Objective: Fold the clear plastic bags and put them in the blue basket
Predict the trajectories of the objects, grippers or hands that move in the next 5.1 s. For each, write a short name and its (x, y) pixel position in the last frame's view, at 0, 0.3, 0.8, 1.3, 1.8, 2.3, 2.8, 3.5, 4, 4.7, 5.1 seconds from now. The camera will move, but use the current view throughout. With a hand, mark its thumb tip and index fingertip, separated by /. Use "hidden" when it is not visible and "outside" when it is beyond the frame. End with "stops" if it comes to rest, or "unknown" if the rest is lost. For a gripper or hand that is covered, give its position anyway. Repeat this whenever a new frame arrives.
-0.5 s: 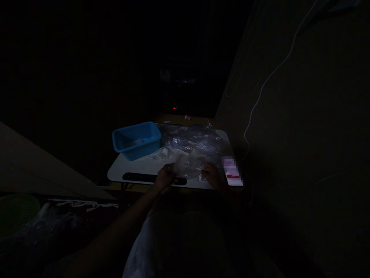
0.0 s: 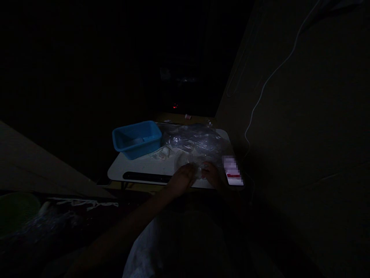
left hand: (193, 180)/(196, 169) (196, 187)/(196, 172) (195, 187)/(195, 172) unknown
right hand: (202, 171)/(201, 164) (202, 170)/(201, 163) (202, 167)/(197, 160) (192, 163)/(188, 159) (191, 162)/(186, 159) (200, 160)/(200, 159) (198, 156)/(198, 158) (193, 156)/(193, 158) (188, 154)/(189, 156) (202, 168)/(199, 165) (201, 159)/(199, 163)

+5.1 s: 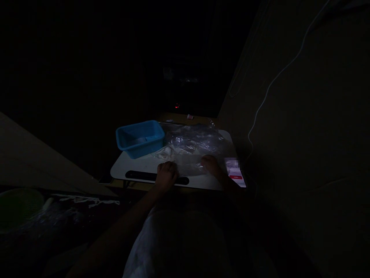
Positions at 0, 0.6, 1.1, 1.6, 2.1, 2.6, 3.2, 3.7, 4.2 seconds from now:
right hand: (203, 160)/(202, 163) (201, 154)/(202, 160) (204, 157)/(200, 152) (200, 168)/(196, 166) (200, 167)/(197, 164) (200, 168)/(197, 163) stops

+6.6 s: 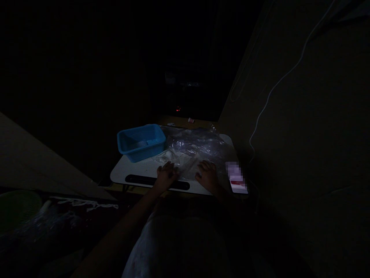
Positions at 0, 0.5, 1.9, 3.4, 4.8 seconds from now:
left hand: (177, 173)/(177, 169) (172, 175)/(173, 174) (182, 175)/(178, 164) (186, 172)/(180, 161) (188, 175)/(180, 162)
right hand: (197, 172)/(196, 166) (197, 172)/(195, 167) (197, 172)/(195, 164) (190, 174)/(193, 163) (194, 172)/(196, 162)

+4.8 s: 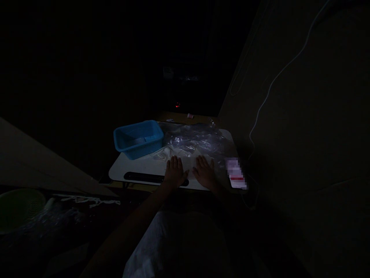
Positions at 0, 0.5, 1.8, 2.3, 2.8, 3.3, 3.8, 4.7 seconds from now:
clear plastic bag: (187, 166) (187, 166) (188, 166) (188, 166) (188, 166) (196, 165) (193, 165) (191, 166)
left hand: (187, 171)/(179, 159) (188, 171)/(178, 159) (185, 174)/(184, 162) (191, 179)/(187, 166) (188, 179)/(194, 174) (189, 172)/(191, 164) (181, 172)/(186, 161) (176, 172)/(180, 169)
right hand: (193, 169)/(195, 158) (193, 171)/(196, 160) (194, 169)/(196, 160) (200, 169)/(198, 160) (204, 167)/(202, 157) (207, 171)/(204, 161) (202, 172)/(198, 162) (202, 171)/(199, 163)

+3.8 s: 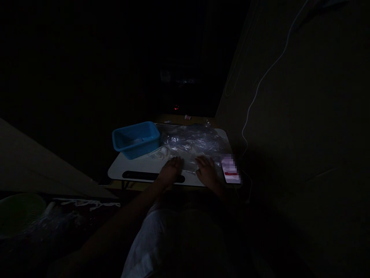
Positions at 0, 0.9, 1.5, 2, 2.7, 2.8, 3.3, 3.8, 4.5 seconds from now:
left hand: (178, 170)/(183, 160) (173, 170)/(177, 168) (169, 173)/(173, 169) (186, 171)/(189, 164) (182, 170)/(178, 160) (182, 170)/(178, 160) (182, 171)/(178, 161) (182, 171)/(178, 160) (183, 169)/(176, 158)
right hand: (198, 170)/(194, 161) (199, 169)/(196, 162) (197, 169)/(196, 162) (196, 169)/(194, 162) (199, 166)/(197, 160) (200, 165)/(197, 159) (201, 160)/(196, 157) (202, 159)/(198, 154) (188, 172)/(190, 161)

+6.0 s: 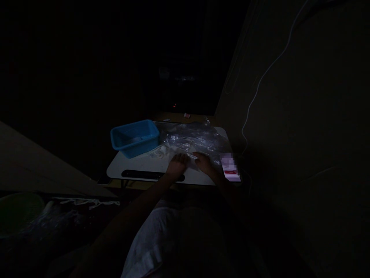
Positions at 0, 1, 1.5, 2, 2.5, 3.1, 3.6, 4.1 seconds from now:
clear plastic bag: (191, 161) (182, 164) (181, 163) (180, 160) (183, 166) (185, 165) (181, 165) (184, 166)
left hand: (184, 164)/(187, 157) (178, 160)/(179, 160) (175, 163)/(175, 163) (172, 161)/(172, 160) (170, 162)/(173, 165) (177, 168)/(181, 159) (179, 172)/(182, 161) (181, 172)/(180, 161)
right hand: (197, 160)/(192, 153) (190, 161)/(189, 162) (192, 161)/(191, 161) (194, 161)/(191, 158) (197, 158)/(194, 159) (195, 159)/(193, 154) (177, 170)/(176, 160) (187, 167)/(188, 158)

